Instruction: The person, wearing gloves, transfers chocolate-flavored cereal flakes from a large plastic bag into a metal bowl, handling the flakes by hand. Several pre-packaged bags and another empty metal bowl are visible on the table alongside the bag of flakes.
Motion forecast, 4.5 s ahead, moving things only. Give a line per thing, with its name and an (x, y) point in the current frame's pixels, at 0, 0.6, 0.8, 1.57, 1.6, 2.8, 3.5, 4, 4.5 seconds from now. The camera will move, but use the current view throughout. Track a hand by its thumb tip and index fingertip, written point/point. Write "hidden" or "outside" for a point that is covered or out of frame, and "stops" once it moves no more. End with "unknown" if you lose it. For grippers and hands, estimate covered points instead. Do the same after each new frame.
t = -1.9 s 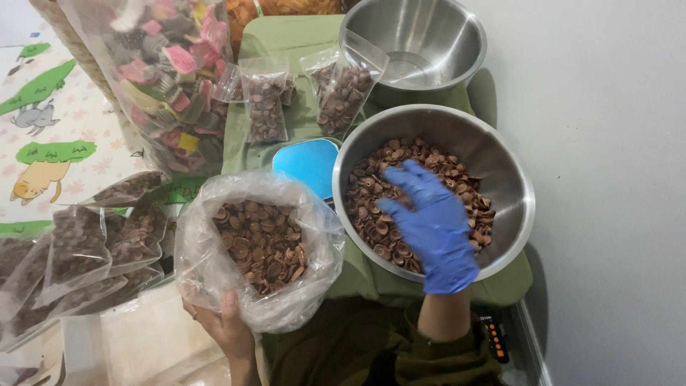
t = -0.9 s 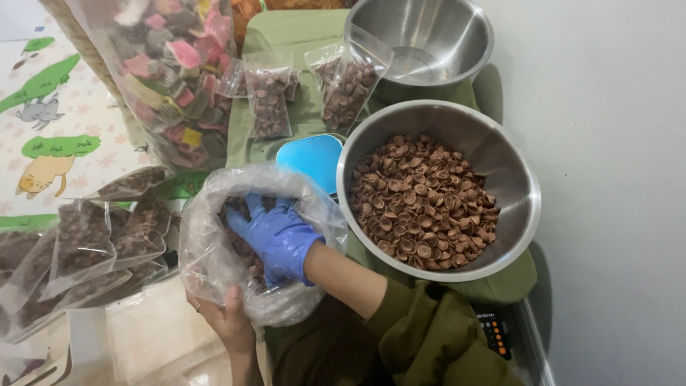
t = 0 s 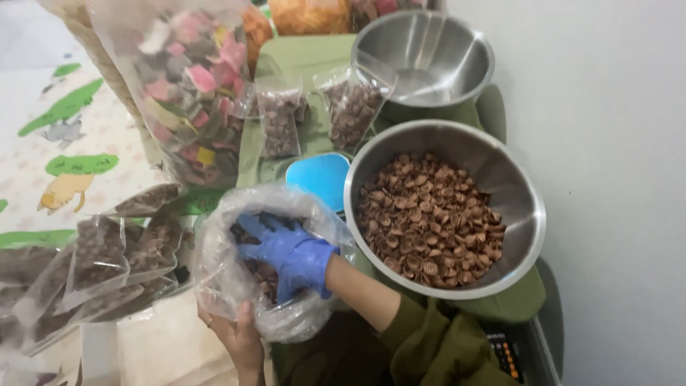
handful of chocolate cereal flakes: hidden hidden hidden hidden hidden (267, 259) (346, 218) (393, 226) hidden
right hand: (276, 302)/(225, 247) (281, 288)/(262, 252) (275, 305)/(236, 266) (298, 284)/(250, 245) (296, 286)/(253, 250) (263, 261)/(255, 256) (336, 220)/(331, 211) (385, 228)/(385, 203) (287, 301)/(263, 252)

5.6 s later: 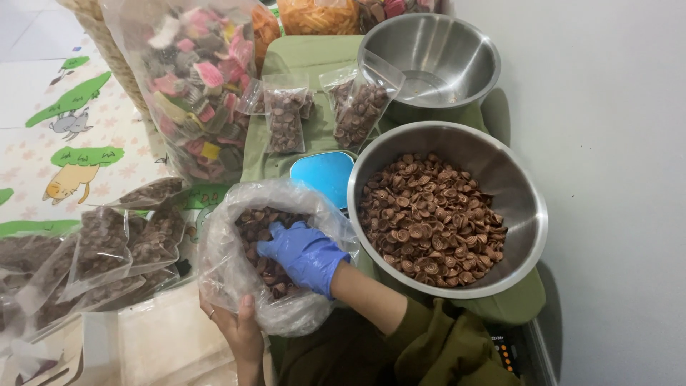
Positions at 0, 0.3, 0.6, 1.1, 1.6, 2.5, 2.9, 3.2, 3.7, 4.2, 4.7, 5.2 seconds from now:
right hand: (279, 270)/(260, 248) (294, 274)/(275, 257) (288, 249)/(274, 251) (269, 246)/(260, 235) (375, 204)/(373, 179) (474, 224)/(442, 198) (324, 263)/(307, 256) (296, 254)/(274, 241) (255, 247)/(247, 203) (250, 258)/(247, 215) (270, 297)/(256, 263) (279, 277)/(264, 260)

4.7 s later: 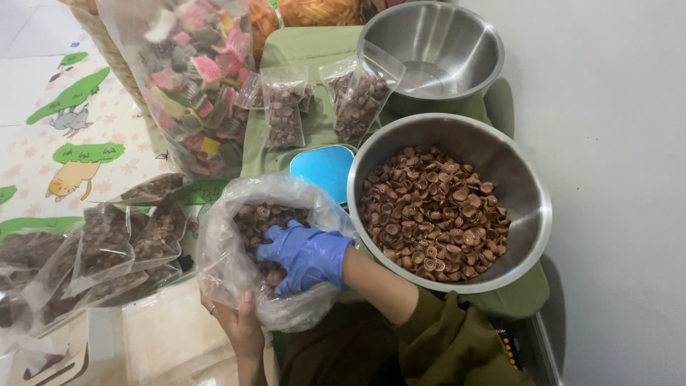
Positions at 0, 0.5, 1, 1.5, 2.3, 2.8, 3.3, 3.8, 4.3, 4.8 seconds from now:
right hand: (271, 291)/(257, 257) (280, 271)/(266, 254) (288, 268)/(270, 252) (279, 245)/(270, 248) (417, 205)/(411, 186) (292, 259)/(267, 240) (276, 291)/(234, 225) (276, 284)/(249, 250) (281, 256)/(260, 233) (277, 291)/(246, 221)

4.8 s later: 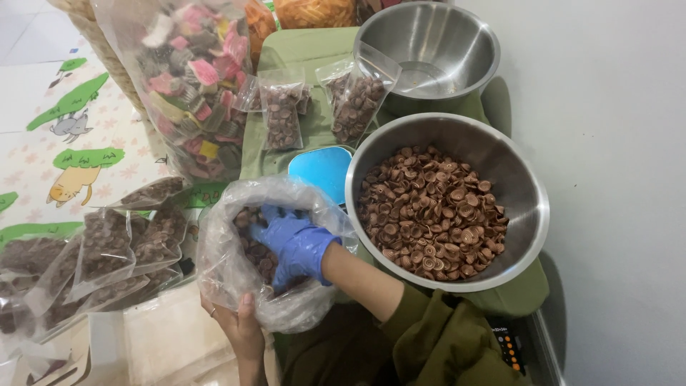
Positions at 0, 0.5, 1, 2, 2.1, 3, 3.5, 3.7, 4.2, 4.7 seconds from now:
right hand: (277, 293)/(245, 224) (268, 259)/(260, 254) (276, 257)/(262, 256) (327, 233)/(324, 224) (296, 253)/(283, 243) (279, 292)/(253, 253) (288, 288)/(256, 248) (290, 285)/(256, 247) (283, 290)/(253, 245) (280, 291)/(257, 252)

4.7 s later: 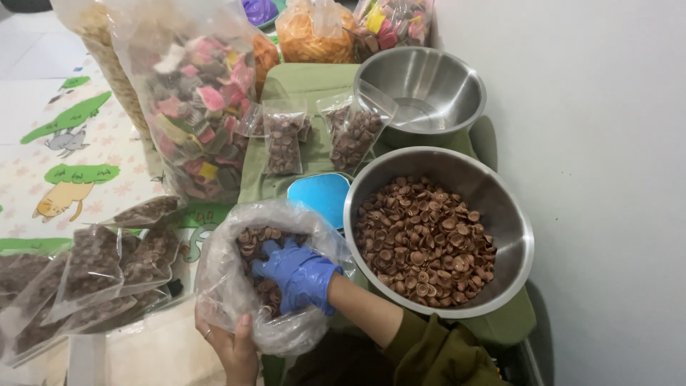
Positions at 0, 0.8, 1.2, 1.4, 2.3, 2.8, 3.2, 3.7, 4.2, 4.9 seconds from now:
right hand: (276, 315)/(255, 275) (279, 306)/(258, 280) (279, 277)/(265, 277) (277, 274)/(261, 273) (413, 241)/(403, 223) (304, 279)/(288, 263) (291, 293)/(267, 256) (287, 291)/(260, 273) (278, 270)/(266, 270) (406, 231)/(400, 209)

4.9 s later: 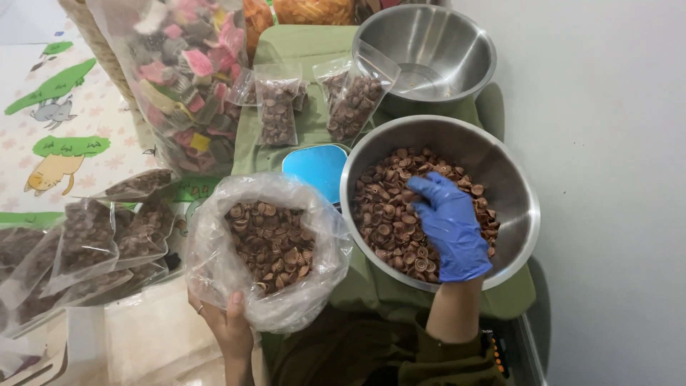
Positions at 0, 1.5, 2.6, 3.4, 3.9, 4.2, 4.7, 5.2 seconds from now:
right hand: (408, 202)/(401, 180) (282, 258)/(263, 252) (284, 251)/(269, 245) (260, 253)/(246, 238) (365, 195)/(344, 179) (377, 212)/(364, 182) (274, 245)/(260, 241) (286, 275)/(258, 244)

